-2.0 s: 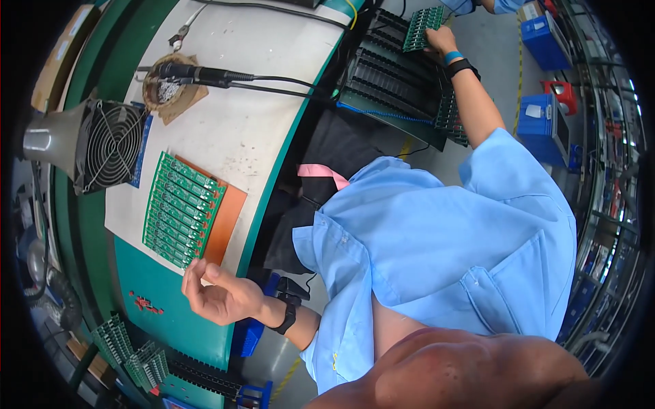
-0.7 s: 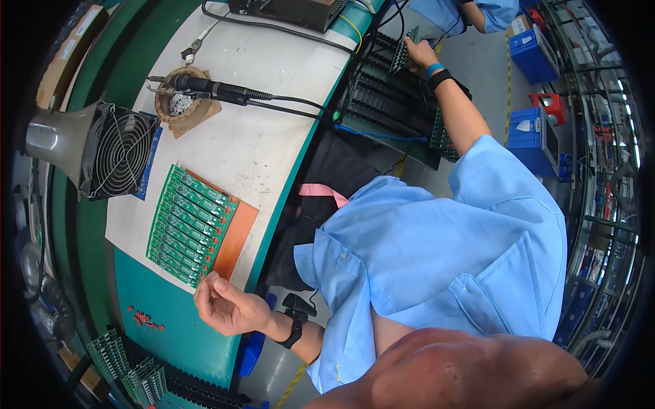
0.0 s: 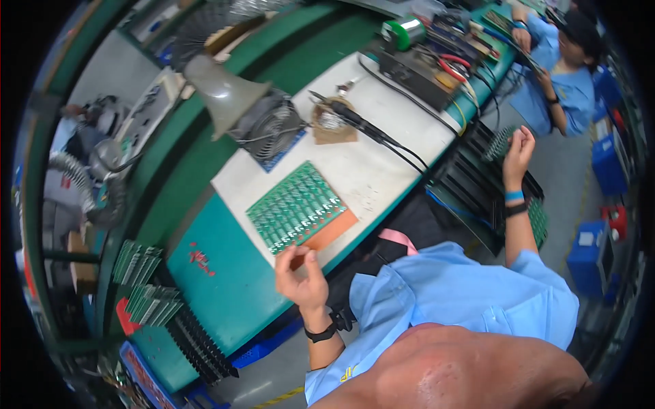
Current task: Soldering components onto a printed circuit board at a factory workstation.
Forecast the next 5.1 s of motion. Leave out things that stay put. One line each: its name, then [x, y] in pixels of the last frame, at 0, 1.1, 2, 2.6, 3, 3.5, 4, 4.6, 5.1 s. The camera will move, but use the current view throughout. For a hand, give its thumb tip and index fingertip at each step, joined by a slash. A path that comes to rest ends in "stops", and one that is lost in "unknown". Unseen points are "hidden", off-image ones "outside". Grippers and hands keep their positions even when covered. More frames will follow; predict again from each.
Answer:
orange fixture plate with black strips: [313, 219] [313, 219] [313, 219] [313, 219] [313, 219] [313, 219] [306, 225] [296, 224] [306, 231]
black soldering iron: [353, 119] [353, 119] [353, 119] [353, 119] [353, 119] [363, 116] [388, 126] [387, 150] [391, 176]
right hand: [519, 132]/[518, 126] [371, 196]/[371, 186] [368, 199]/[369, 188] [372, 199]/[373, 189] [369, 189]/[369, 182] [375, 122]/[358, 117] [400, 136]/[392, 114] [385, 160]/[378, 141] [396, 193]/[384, 175]

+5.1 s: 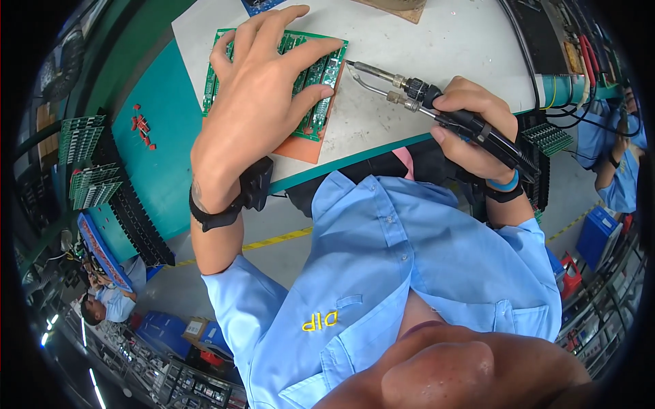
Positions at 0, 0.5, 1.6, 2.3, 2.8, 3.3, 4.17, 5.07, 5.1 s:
green circuit board panel: [276, 82] hidden [275, 78] [262, 101] stops
orange fixture plate with black strips: [281, 118] hidden [265, 104] [230, 111] stops
black soldering iron: [442, 104] [433, 98] [467, 51] [403, 140] [355, 176] [353, 175] [345, 162] [456, 41] [449, 53]
right hand: [435, 129]/[436, 99] [429, 126]/[427, 93] [445, 64]/[454, 25] [432, 150]/[425, 113] [391, 185]/[382, 154] [389, 184]/[379, 153] [386, 176]/[374, 143] [445, 64]/[458, 31] [441, 81]/[453, 45]

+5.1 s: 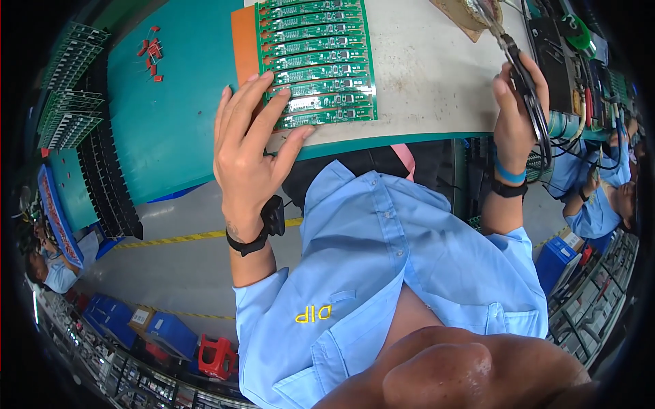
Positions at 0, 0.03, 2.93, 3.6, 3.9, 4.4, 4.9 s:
black soldering iron: [517, 66] [515, 73] [445, 95] [436, 85] [444, 83] [507, 85] [436, 87]
right hand: [489, 79]/[504, 58] [485, 92]/[501, 67] [438, 124]/[442, 88] [432, 113]/[434, 77] [441, 112]/[446, 76] [486, 97]/[502, 70] [432, 113]/[434, 78]

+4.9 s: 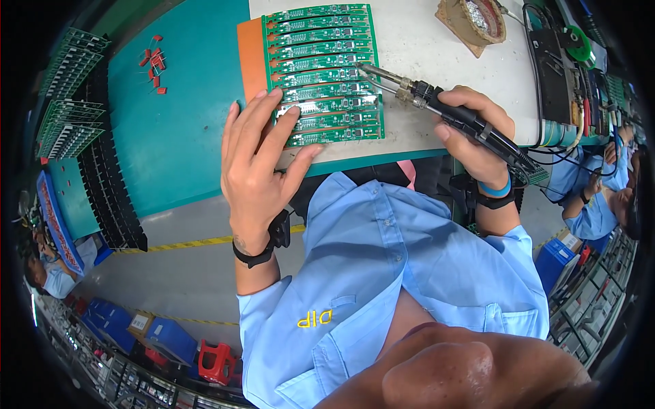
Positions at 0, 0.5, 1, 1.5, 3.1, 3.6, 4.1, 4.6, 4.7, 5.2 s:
black soldering iron: [442, 105] [497, 102] [452, 120] [442, 121] [439, 93] [444, 79] [438, 79] [522, 90] [514, 81] [499, 81]
right hand: [437, 131]/[440, 97] [472, 122]/[486, 88] [449, 146]/[458, 112] [436, 149]/[440, 115] [436, 123]/[436, 87] [440, 106]/[441, 71] [436, 107]/[435, 71] [495, 100]/[512, 75] [499, 93]/[520, 73] [484, 96]/[503, 70]

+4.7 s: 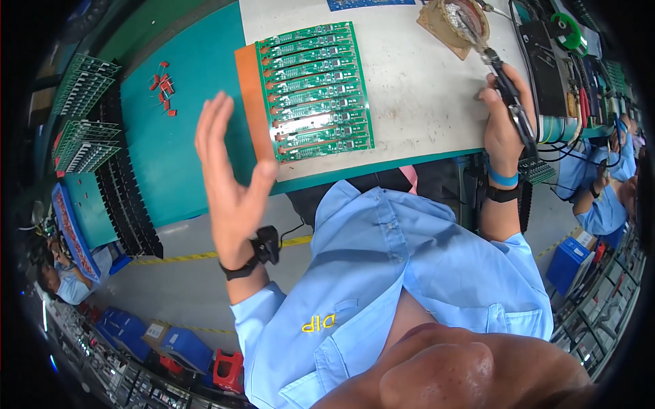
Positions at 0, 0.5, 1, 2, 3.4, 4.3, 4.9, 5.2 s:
green circuit board panel: [313, 90] [314, 100] [328, 114] hidden hidden [316, 115] outside outside
orange fixture plate with black strips: [285, 102] [287, 110] [300, 121] [297, 123] [297, 123] [297, 123] [297, 123] [305, 111]
black soldering iron: [501, 79] [487, 82] [438, 108] [447, 105] [434, 92] [500, 78] [490, 73] [514, 62]
left hand: [286, 149]/[246, 102] [300, 81]/[288, 31] [312, 93]/[309, 55] unknown
right hand: [488, 94]/[508, 70] [472, 98]/[489, 70] [431, 134]/[434, 97] [439, 131]/[444, 94] [432, 120]/[429, 86] [484, 93]/[503, 69] [483, 91]/[502, 68] [521, 88]/[519, 62]

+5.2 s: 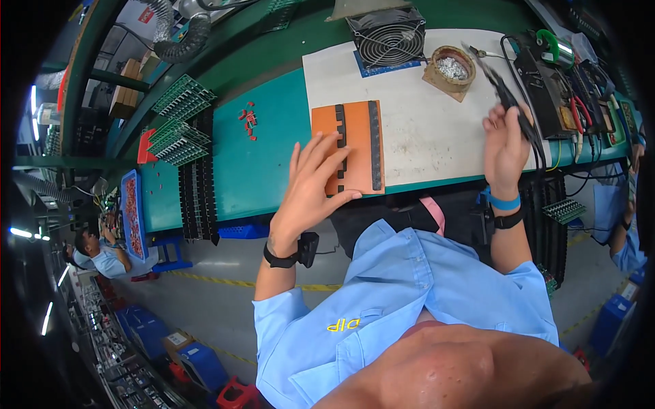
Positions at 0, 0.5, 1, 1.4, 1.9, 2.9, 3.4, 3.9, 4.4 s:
orange fixture plate with black strips: [348, 147] [351, 132] stops
black soldering iron: [504, 94] [467, 77] stops
left hand: [356, 192]/[346, 150] [376, 174]/[355, 137] [483, 240]/[496, 192] [474, 248]/[478, 199] [471, 245]/[489, 224] [485, 248]/[485, 241] [479, 207]/[473, 210] [475, 221]/[471, 210] [469, 189]/[468, 195]
right hand: [514, 115]/[513, 94] [477, 108]/[443, 99] [580, 116]/[584, 93] [559, 150]/[568, 127] [597, 191]/[586, 157] [541, 195]/[530, 180] [481, 200]/[480, 185] [469, 226]/[486, 193] [470, 207]/[478, 185]

